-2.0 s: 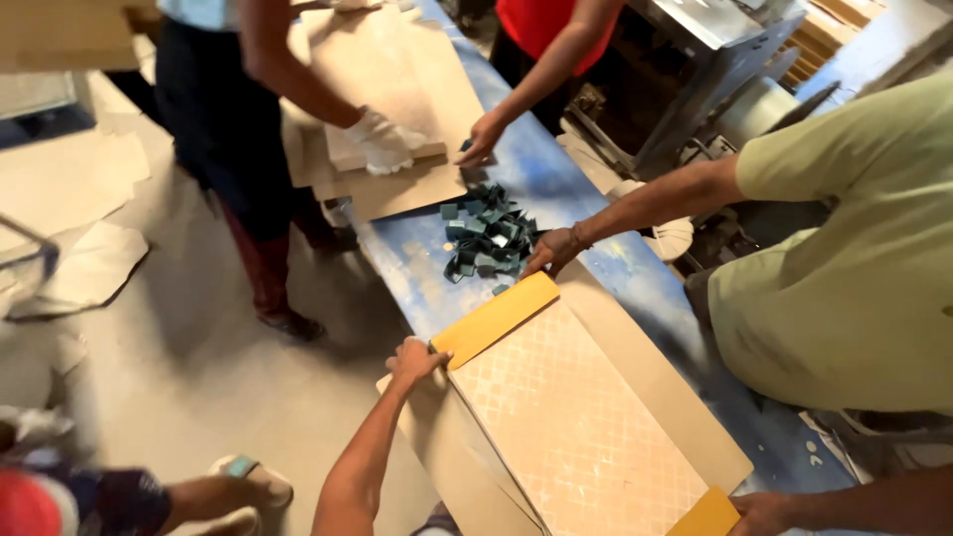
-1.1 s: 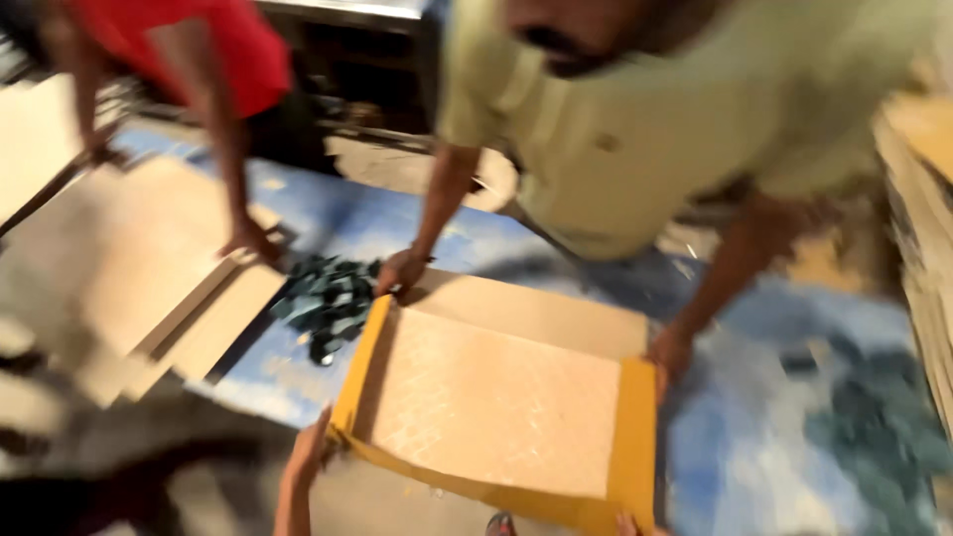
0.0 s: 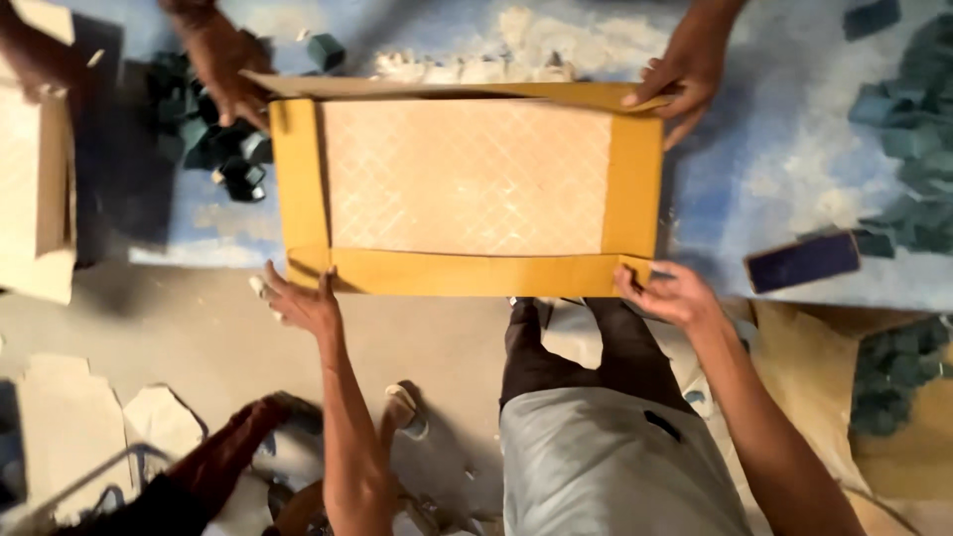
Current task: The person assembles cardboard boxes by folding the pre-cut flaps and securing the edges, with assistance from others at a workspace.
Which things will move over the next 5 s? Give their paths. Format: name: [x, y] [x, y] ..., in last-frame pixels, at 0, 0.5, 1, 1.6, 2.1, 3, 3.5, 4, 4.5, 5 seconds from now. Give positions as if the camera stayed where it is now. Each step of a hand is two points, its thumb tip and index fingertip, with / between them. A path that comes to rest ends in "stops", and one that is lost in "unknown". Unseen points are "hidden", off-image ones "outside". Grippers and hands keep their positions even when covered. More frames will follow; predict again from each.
yellow and brown cardboard box: [466, 186] [486, 171] [518, 163] [541, 103] outside outside hidden hidden hidden hidden
yellow and brown cardboard box: hidden outside outside outside outside [421, 254] [413, 219] [461, 201] [392, 211] [392, 211]
dark smartphone: [803, 261] [803, 261] [803, 261] [803, 261] [735, 285] [720, 326] stops
left hand: [345, 272]/[301, 263] [549, 295]/[541, 266] [543, 271]/[525, 239] [594, 236]/[565, 208] [741, 323]/[739, 299] [442, 334]/[399, 333] [425, 326]/[395, 328] [458, 380]/[431, 389] [581, 451]/[577, 430] [616, 447]/[600, 429]
right hand: [653, 267]/[622, 267] [662, 258]/[645, 249] outside outside outside [542, 351]/[521, 331] [512, 280]/[489, 245] [579, 324]/[560, 285] [826, 306]/[824, 282] [861, 236]/[862, 231]

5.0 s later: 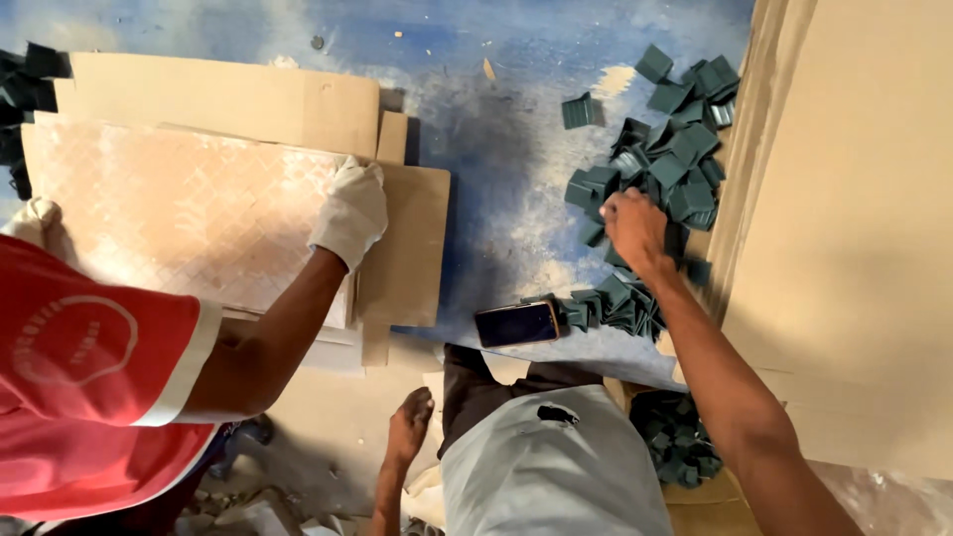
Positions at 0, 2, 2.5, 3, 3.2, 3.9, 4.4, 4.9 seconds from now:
yellow and brown cardboard box: [231, 201] [231, 201] [231, 201] [231, 201] [231, 201] [231, 201] [213, 178] [213, 181]
green plastic corner protector: hidden [472, 368] [346, 351] [98, 271] [93, 254] [111, 251] [107, 245] [130, 247]
green plastic corner protector: [614, 201] [527, 291] [448, 274] [448, 250] [448, 243] [433, 252] stops
left hand: [431, 401]/[426, 389] [468, 373]/[473, 355] [332, 357]/[332, 345] [97, 276]/[106, 281] [96, 259]/[106, 266] [98, 245]/[112, 249] [95, 242]/[95, 247] [112, 246]/[118, 253]
right hand: [608, 208]/[612, 205] [533, 288]/[528, 274] [454, 273]/[459, 269] unknown

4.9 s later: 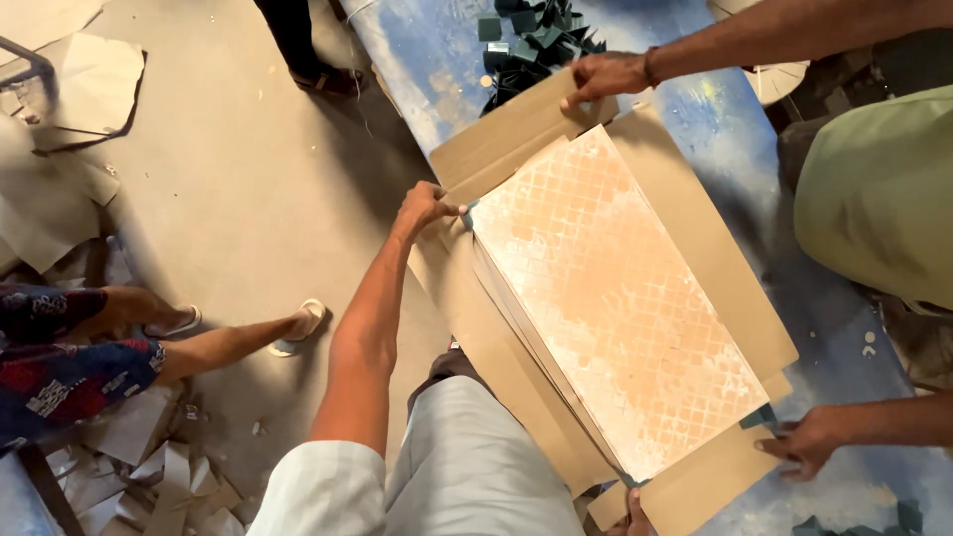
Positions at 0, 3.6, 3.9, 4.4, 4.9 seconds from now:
yellow and brown cardboard box: [608, 298] [684, 348] outside stops
yellow and brown cardboard box: hidden outside outside outside [748, 322]
left hand: [464, 210]/[443, 198] [555, 410]/[559, 374] [660, 457]/[664, 420] outside [565, 370]/[568, 317]
right hand: [762, 442]/[754, 462] outside outside outside [588, 471]/[587, 444]

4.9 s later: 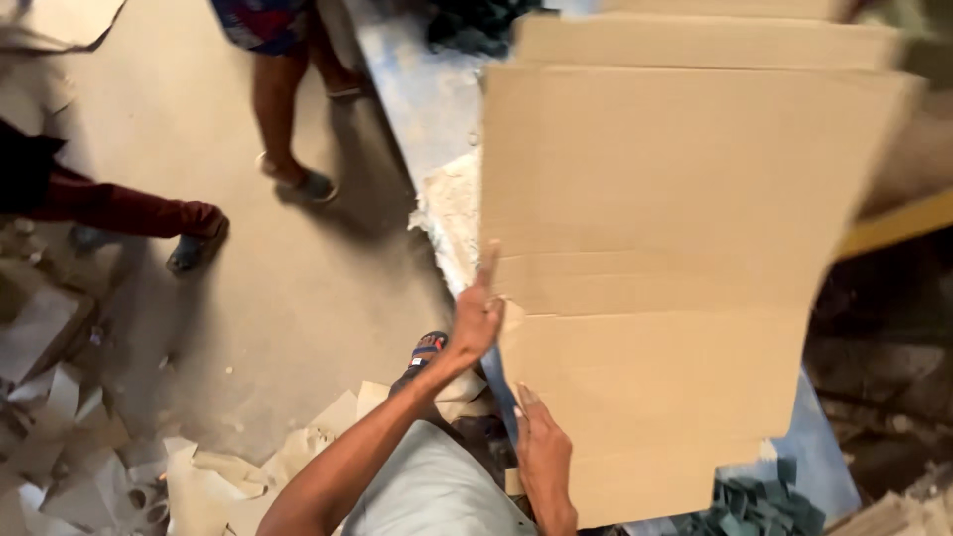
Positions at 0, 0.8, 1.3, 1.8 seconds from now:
yellow and brown cardboard box: [663, 253] [483, 173] [487, 188] [555, 184]
left hand: [499, 304]/[497, 244] [378, 248]/[360, 212] [451, 265]/[404, 246] [482, 245]/[434, 212]
right hand: [523, 410]/[524, 386] [474, 290]/[486, 268] [468, 349]/[475, 323] [529, 504]/[532, 488]

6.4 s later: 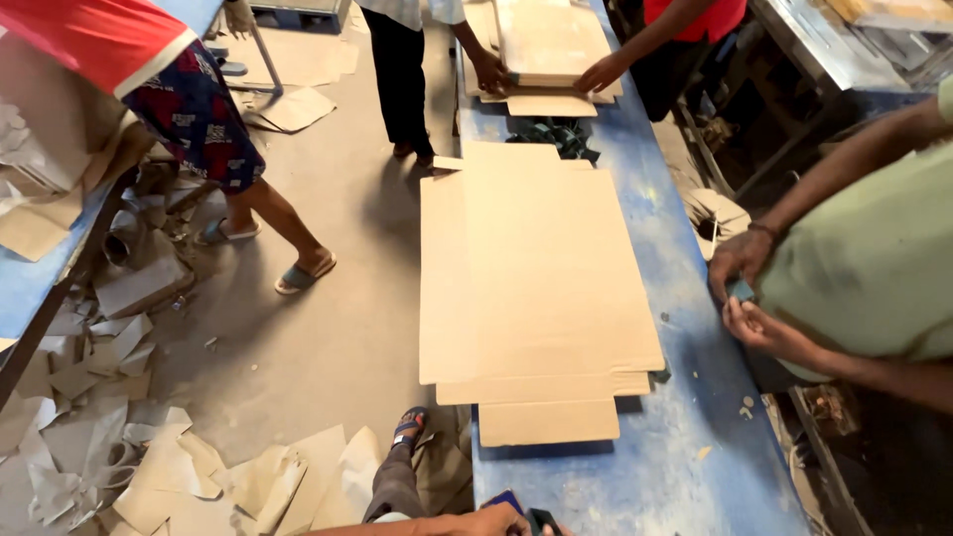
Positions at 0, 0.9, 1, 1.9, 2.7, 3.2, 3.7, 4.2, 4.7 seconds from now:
green plastic corner protector: hidden outside outside [404, 400] [334, 319] [401, 312] [466, 237] [501, 168] [500, 183]
green plastic corner protector: hidden outside outside [440, 454] outside [508, 372] [509, 358] [511, 404] [505, 401]
left hand: outside outside outside [400, 401]/[410, 400] [334, 313]/[348, 319] [401, 312]/[409, 313] [468, 233]/[469, 237] [499, 166]/[492, 172] [502, 183]/[492, 189]

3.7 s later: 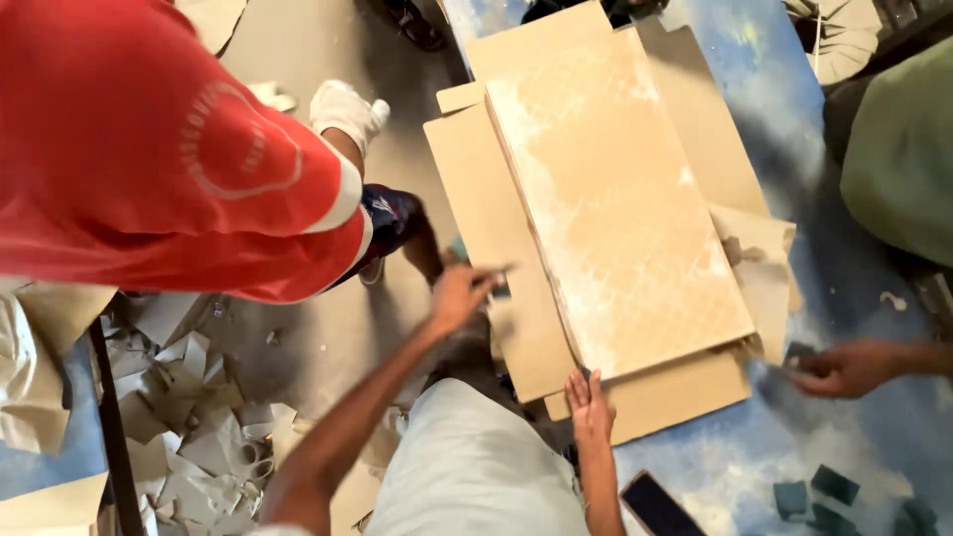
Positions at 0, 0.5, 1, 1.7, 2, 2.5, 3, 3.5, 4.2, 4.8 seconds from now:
yellow and brown cardboard box: [610, 216] [610, 216] [610, 216] [604, 224] [603, 222] [595, 232] [587, 230] [579, 221] [617, 214] [594, 201]
green plastic corner protector: [496, 283] [503, 105] [508, 127] [499, 136] [501, 141] [495, 141] hidden hidden hidden hidden
green plastic corner protector: [585, 375] [601, 431] [596, 434] [596, 446] [589, 432] [574, 441] hidden hidden hidden hidden
left hand: [497, 281]/[498, 276] [500, 106]/[492, 115] [511, 127]/[498, 138] [492, 133]/[479, 110] [493, 135]/[480, 123] [490, 136]/[480, 131] [480, 146]/[512, 117] [491, 135]/[504, 116] [509, 124]/[492, 133] [474, 95]/[462, 113]
right hand: [596, 378]/[589, 375] [599, 431]/[593, 432] [595, 426]/[591, 431] [586, 455]/[582, 460] [572, 442]/[584, 430] [575, 447]/[589, 452] [566, 415]/[603, 433] [584, 397]/[593, 403] [599, 412]/[583, 413] [571, 402]/[565, 389]

